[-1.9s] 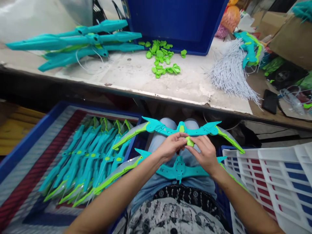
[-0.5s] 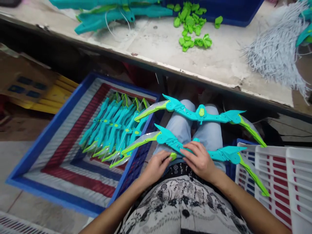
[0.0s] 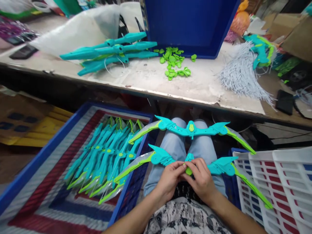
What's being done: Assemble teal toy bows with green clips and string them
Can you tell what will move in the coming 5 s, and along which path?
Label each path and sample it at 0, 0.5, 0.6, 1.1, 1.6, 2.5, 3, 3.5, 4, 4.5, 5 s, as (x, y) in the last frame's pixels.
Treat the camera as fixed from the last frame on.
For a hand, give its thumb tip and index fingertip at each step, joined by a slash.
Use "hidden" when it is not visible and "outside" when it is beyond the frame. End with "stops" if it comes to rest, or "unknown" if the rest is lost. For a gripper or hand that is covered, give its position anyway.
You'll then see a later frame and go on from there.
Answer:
teal toy bow with green tips: (192, 129) (192, 129) (192, 129) (192, 129) (192, 129) (179, 132) (179, 129) (181, 132) stops
teal toy bow with green tips: (189, 164) (189, 164) (189, 164) (190, 165) (190, 164) (191, 150) stops
small green plastic clip: (189, 171) (193, 189) (193, 185) (190, 164) (190, 166) (192, 150) stops
white string: hidden hidden hidden hidden hidden hidden hidden (254, 111) (240, 128) (251, 139) (256, 140)
white string: hidden hidden hidden hidden hidden hidden hidden (249, 110) (251, 129) (255, 134) (261, 136)
left hand: (190, 165)/(188, 167) (195, 183)/(192, 175) (193, 179)/(191, 171) (191, 159)/(191, 158) (194, 163)/(191, 158) (188, 133)/(184, 125) (187, 133)/(183, 124) (193, 132)/(189, 125) (245, 147)/(239, 150) (250, 177)/(254, 165) (244, 173)/(244, 173)
right hand: (185, 172)/(184, 163) (193, 193)/(188, 182) (194, 188)/(189, 177) (191, 169)/(188, 162) (188, 169)/(190, 153) (240, 100)/(236, 100) (243, 88)/(246, 87) (246, 127)/(246, 130) (249, 155)/(247, 156) (252, 172)/(249, 175) (275, 179)/(268, 177)

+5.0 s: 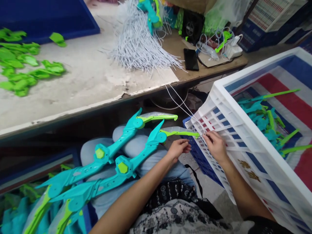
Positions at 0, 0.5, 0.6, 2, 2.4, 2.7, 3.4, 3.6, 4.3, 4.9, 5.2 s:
teal toy bow with green tips: (100, 156) (100, 156) (100, 156) (100, 156) (100, 156) (100, 156) (99, 154) (100, 154) (108, 151) (124, 141) (112, 140)
teal toy bow with green tips: (123, 170) (123, 170) (123, 170) (119, 176) (127, 185) (124, 183) stops
small green plastic clip: (123, 168) (123, 168) (123, 168) (123, 168) (126, 184) (124, 180) stops
white string: (183, 109) (182, 111) (182, 112) (156, 178) stops
white string: (184, 103) (183, 104) (182, 105) (178, 115) (172, 108) (169, 107) (164, 106) (162, 106) (111, 156) (65, 186) (49, 193)
left hand: (189, 142)/(190, 142) (194, 140)/(196, 139) (195, 140)/(197, 139) (100, 217)/(103, 204) (127, 186)/(129, 174) (133, 153)/(136, 149) (180, 123)/(181, 125) (175, 126)/(174, 128) outside outside/(14, 215) outside
right hand: (204, 135)/(202, 135) (202, 135)/(198, 134) (201, 136)/(198, 136) (198, 142)/(198, 141) (187, 122)/(188, 120) (179, 118)/(180, 120) (176, 122)/(176, 122) (176, 123)/(176, 117) (175, 121)/(177, 110) (94, 163)/(76, 163) (87, 155)/(79, 150)

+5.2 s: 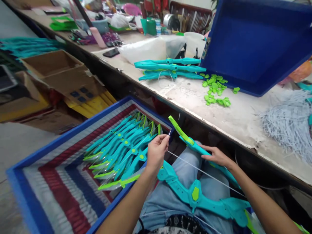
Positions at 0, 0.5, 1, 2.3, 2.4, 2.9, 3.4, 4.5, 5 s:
teal toy bow with green tips: (211, 158) (209, 156) (209, 156) (202, 158) (201, 158) (210, 166) (209, 163) (209, 166) (212, 166)
white string: (207, 174) (200, 163) (201, 162) (189, 169) (187, 169) (190, 163) (203, 176) (203, 180) (205, 183)
left hand: (172, 135)/(170, 137) (169, 124)/(169, 126) (168, 122)/(168, 125) (166, 131)/(165, 129) (165, 132)/(164, 130) (167, 134)/(168, 133) (160, 128)/(160, 129) (161, 130)/(162, 128) (164, 135)/(168, 135)
right hand: (202, 155)/(196, 145) (201, 156)/(196, 145) (201, 156)/(196, 145) (168, 129)/(167, 128) (166, 129)/(167, 131) (180, 105)/(181, 108) (163, 138)/(163, 140) (162, 127)/(159, 128) (166, 132)/(164, 135)

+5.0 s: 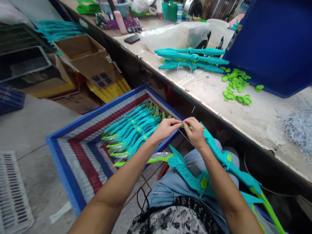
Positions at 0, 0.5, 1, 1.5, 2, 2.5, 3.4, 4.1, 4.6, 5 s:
teal toy bow with green tips: (204, 185) (204, 185) (204, 185) (201, 188) (207, 199) (208, 198) (199, 203) (203, 196) (202, 197) (204, 201)
white string: hidden hidden hidden (185, 223) (181, 222) (182, 205) (183, 205) (186, 184) (199, 214) (199, 214)
white string: (225, 172) (217, 171) (204, 169) (205, 177) (205, 177) (205, 177) (205, 177) (205, 177) (205, 177) hidden
left hand: (183, 125)/(185, 125) (181, 126)/(183, 127) (158, 194)/(156, 193) (157, 178)/(155, 183) (162, 160)/(162, 162) (160, 140)/(160, 142) (163, 140)/(162, 137) (172, 129)/(176, 132) (165, 132)/(165, 132) (169, 136)/(167, 138)
right hand: (184, 122)/(182, 125) (184, 124)/(183, 126) (165, 141)/(162, 140) (163, 161)/(159, 150) (173, 161)/(170, 151) (173, 161)/(170, 150) (164, 139)/(164, 140) (176, 129)/(175, 132) (168, 139)/(165, 142) (168, 135)/(160, 131)

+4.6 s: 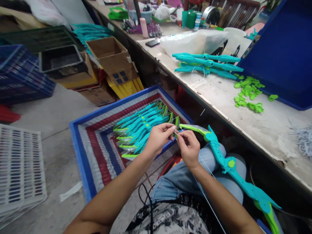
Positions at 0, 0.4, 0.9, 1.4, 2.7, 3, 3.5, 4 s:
teal toy bow with green tips: (231, 165) (231, 165) (231, 165) (231, 165) (229, 164) (228, 174) (226, 168) (156, 136)
teal toy bow with green tips: (207, 192) (210, 196) (216, 203) (212, 204) (221, 209) (220, 186) (221, 177) (138, 136)
small green plastic clip: hidden hidden hidden hidden hidden (222, 189) (222, 178) (137, 136)
white string: (207, 200) (207, 201) (208, 200) (204, 204) (221, 218) (247, 177) (244, 166) (132, 122)
white string: (212, 174) hidden hidden hidden (239, 165) (248, 169) (245, 160) (144, 120)
left hand: (178, 128)/(177, 128) (182, 131)/(179, 134) (181, 133)/(181, 132) (179, 135)/(183, 135) (208, 181)/(214, 178) (209, 171)/(216, 160) (216, 157)/(217, 155) (133, 140)/(133, 133)
right hand: (180, 134)/(177, 137) (180, 131)/(174, 127) (181, 130)/(177, 131) (180, 131)/(178, 135) (229, 172)/(225, 161) (231, 177)/(223, 170) (239, 159)/(237, 158) (234, 144)/(234, 142)

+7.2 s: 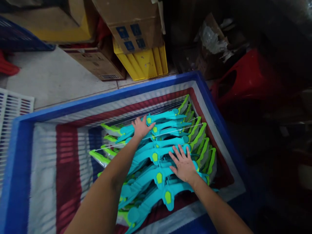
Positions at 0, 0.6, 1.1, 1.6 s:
left hand: (153, 123)/(145, 115) (156, 126)/(146, 118) (154, 123)/(151, 116) (156, 126)/(153, 119)
right hand: (169, 167)/(168, 152) (165, 147)/(166, 140) (163, 142)/(165, 132) (164, 147)/(167, 135)

